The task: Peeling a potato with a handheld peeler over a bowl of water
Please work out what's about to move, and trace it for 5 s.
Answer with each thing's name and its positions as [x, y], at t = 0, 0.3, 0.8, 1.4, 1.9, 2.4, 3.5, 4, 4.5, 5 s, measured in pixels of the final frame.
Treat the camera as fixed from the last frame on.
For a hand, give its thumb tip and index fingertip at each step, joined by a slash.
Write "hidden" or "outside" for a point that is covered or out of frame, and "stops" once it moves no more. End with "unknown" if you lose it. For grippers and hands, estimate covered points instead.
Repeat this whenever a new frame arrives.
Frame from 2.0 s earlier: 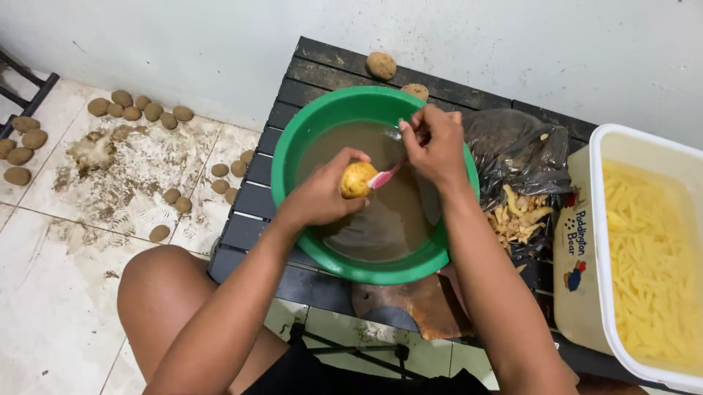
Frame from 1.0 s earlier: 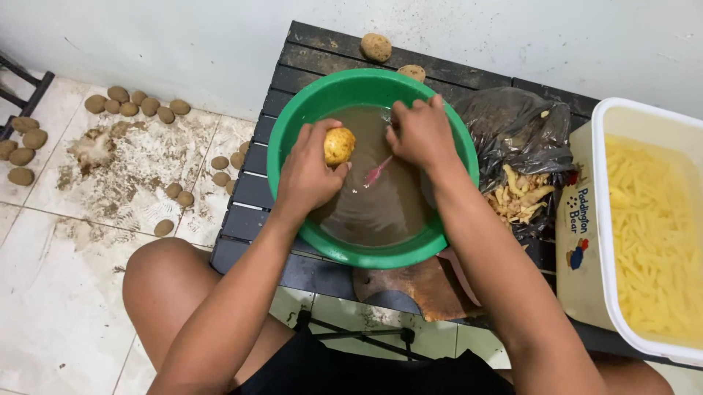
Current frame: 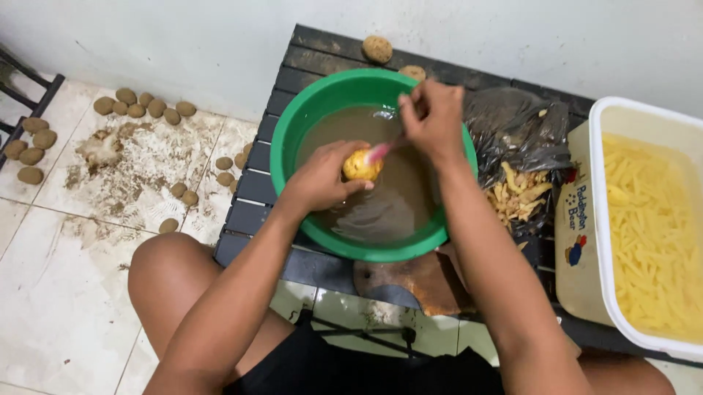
yellow potato: [360, 166] [359, 170] [355, 173] [358, 181] [359, 177] [349, 156] [358, 173] [359, 165] [363, 166] [368, 173]
pink toothbrush: [400, 142] [396, 141] [391, 147] [390, 157] [390, 159] [391, 158] [389, 156] [408, 128] [402, 134] [403, 136]
left hand: [367, 186]/[370, 146] [368, 191]/[368, 153] [362, 194]/[365, 162] [364, 204]/[362, 175] [365, 200]/[366, 172] [355, 176]/[360, 134] [359, 197]/[372, 161] [362, 186]/[370, 150] [346, 161]/[370, 151] [354, 176]/[382, 157]
right hand: [401, 101]/[413, 103] [398, 104]/[413, 108] [403, 103]/[414, 110] [393, 115]/[403, 116] [385, 120]/[398, 114] [392, 132]/[404, 123] [393, 114]/[399, 117] [423, 89]/[436, 95] [414, 107]/[427, 107] [415, 108]/[427, 109]

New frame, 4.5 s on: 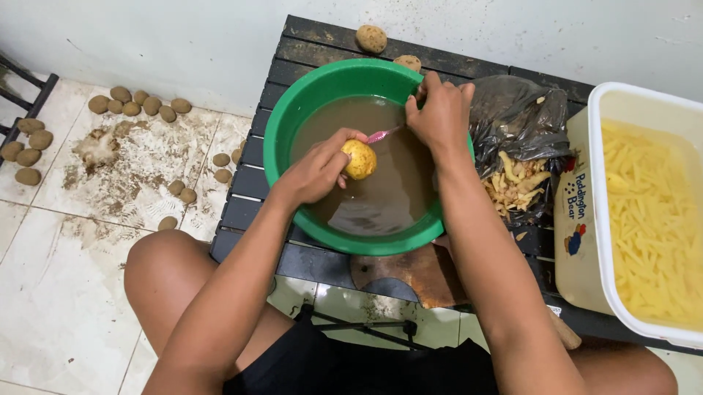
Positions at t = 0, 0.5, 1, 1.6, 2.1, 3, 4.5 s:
yellow potato: [358, 159] [364, 167] [353, 155] [352, 157] [352, 155] [345, 151] [354, 155]
pink toothbrush: [399, 126] [399, 128] [394, 140] [391, 142] [390, 145] [388, 140] [402, 127]
left hand: [341, 154]/[365, 144] [349, 170]/[378, 149] [342, 152]/[363, 131] [358, 181]/[364, 140] [358, 177]/[364, 139] [355, 171]/[352, 131] [360, 176]/[363, 131]
right hand: [410, 98]/[423, 98] [411, 99]/[423, 100] [395, 114]/[408, 104] [396, 98]/[403, 97] [390, 101]/[401, 99] [395, 97]/[407, 94] [407, 92]/[417, 83]

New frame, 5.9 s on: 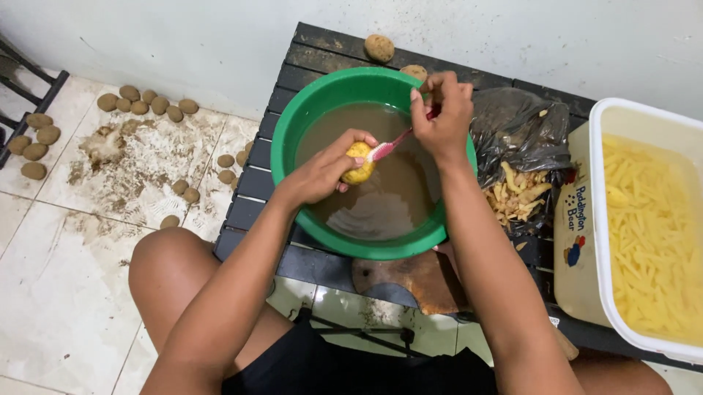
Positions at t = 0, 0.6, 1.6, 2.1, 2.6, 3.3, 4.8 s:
pink toothbrush: [404, 134] [398, 143] [400, 137] [394, 146] [392, 148] [399, 130] [390, 143]
left hand: [357, 160]/[375, 149] [364, 175]/[369, 129] [364, 186]/[365, 149] [356, 184]/[373, 152] [363, 194]/[372, 142] [366, 192]/[362, 140] [367, 195]/[361, 145]
right hand: [416, 92]/[426, 96] [404, 114]/[414, 106] [408, 96]/[420, 96] [392, 108]/[406, 100] [388, 113]/[400, 108] [405, 102]/[417, 97] [393, 107]/[406, 104]

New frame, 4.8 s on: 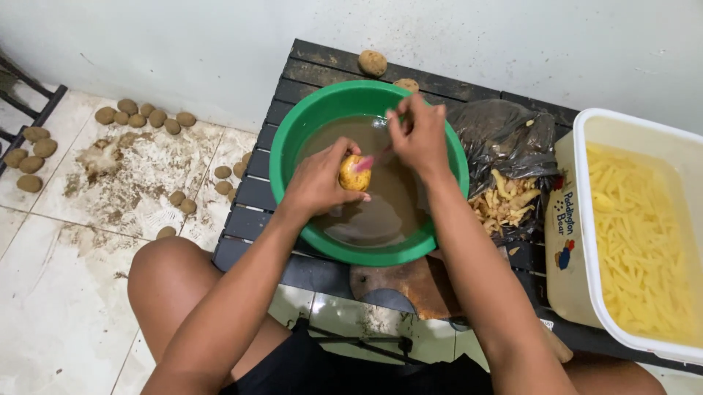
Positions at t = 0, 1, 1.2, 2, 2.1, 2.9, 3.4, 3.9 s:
right hand: [387, 117]/[399, 114] [376, 125]/[389, 121] [387, 117]/[401, 115] [384, 123]/[396, 119] [387, 120]/[398, 116] [391, 116]/[403, 113] [389, 115]/[400, 113] [374, 126]/[387, 125]

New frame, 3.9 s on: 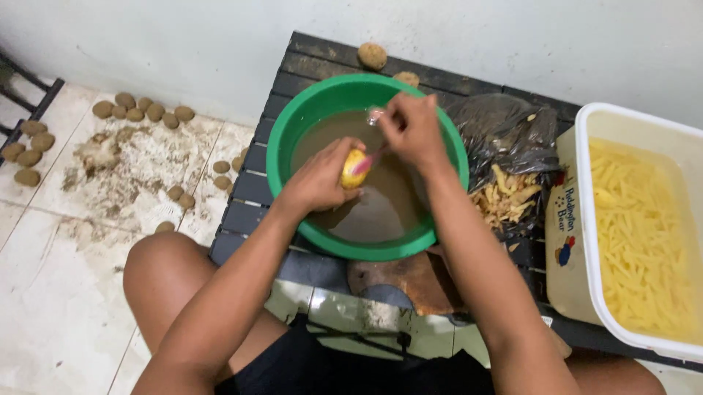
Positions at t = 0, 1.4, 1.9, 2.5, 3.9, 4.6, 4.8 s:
pink toothbrush: [380, 153] [403, 128] [394, 140] [398, 131] [387, 144] [393, 143] [399, 136]
left hand: [360, 194]/[364, 146] [363, 188]/[367, 145] [362, 183]/[369, 132] [363, 177]/[367, 136] [370, 180]/[366, 139] [370, 184]/[355, 146] [369, 183]/[359, 145]
right hand: [373, 117]/[386, 116] [408, 96]/[417, 103] [391, 101]/[405, 109] [401, 95]/[415, 98] [396, 105]/[408, 115] [395, 107]/[407, 117] [402, 99]/[415, 107]

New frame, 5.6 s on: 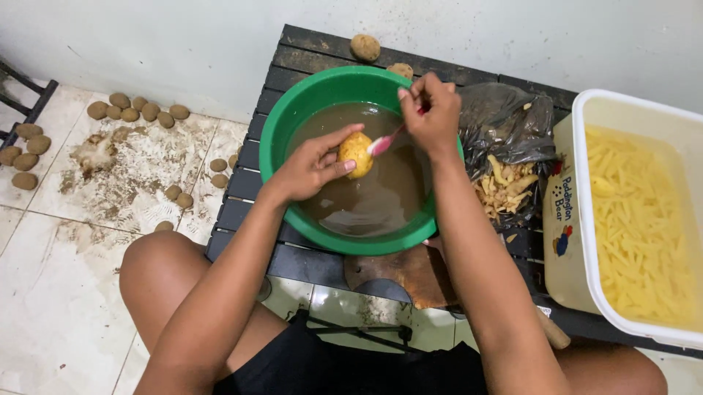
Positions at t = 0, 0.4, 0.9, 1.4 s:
pink toothbrush: [399, 131] [388, 135] [387, 131] [384, 141]
left hand: [354, 165]/[361, 126] [365, 187]/[369, 139] [360, 185]/[360, 140] [358, 189]/[361, 144]
right hand: [402, 92]/[410, 100] [393, 94]/[403, 108] [391, 94]/[401, 108] [382, 100]/[391, 112]

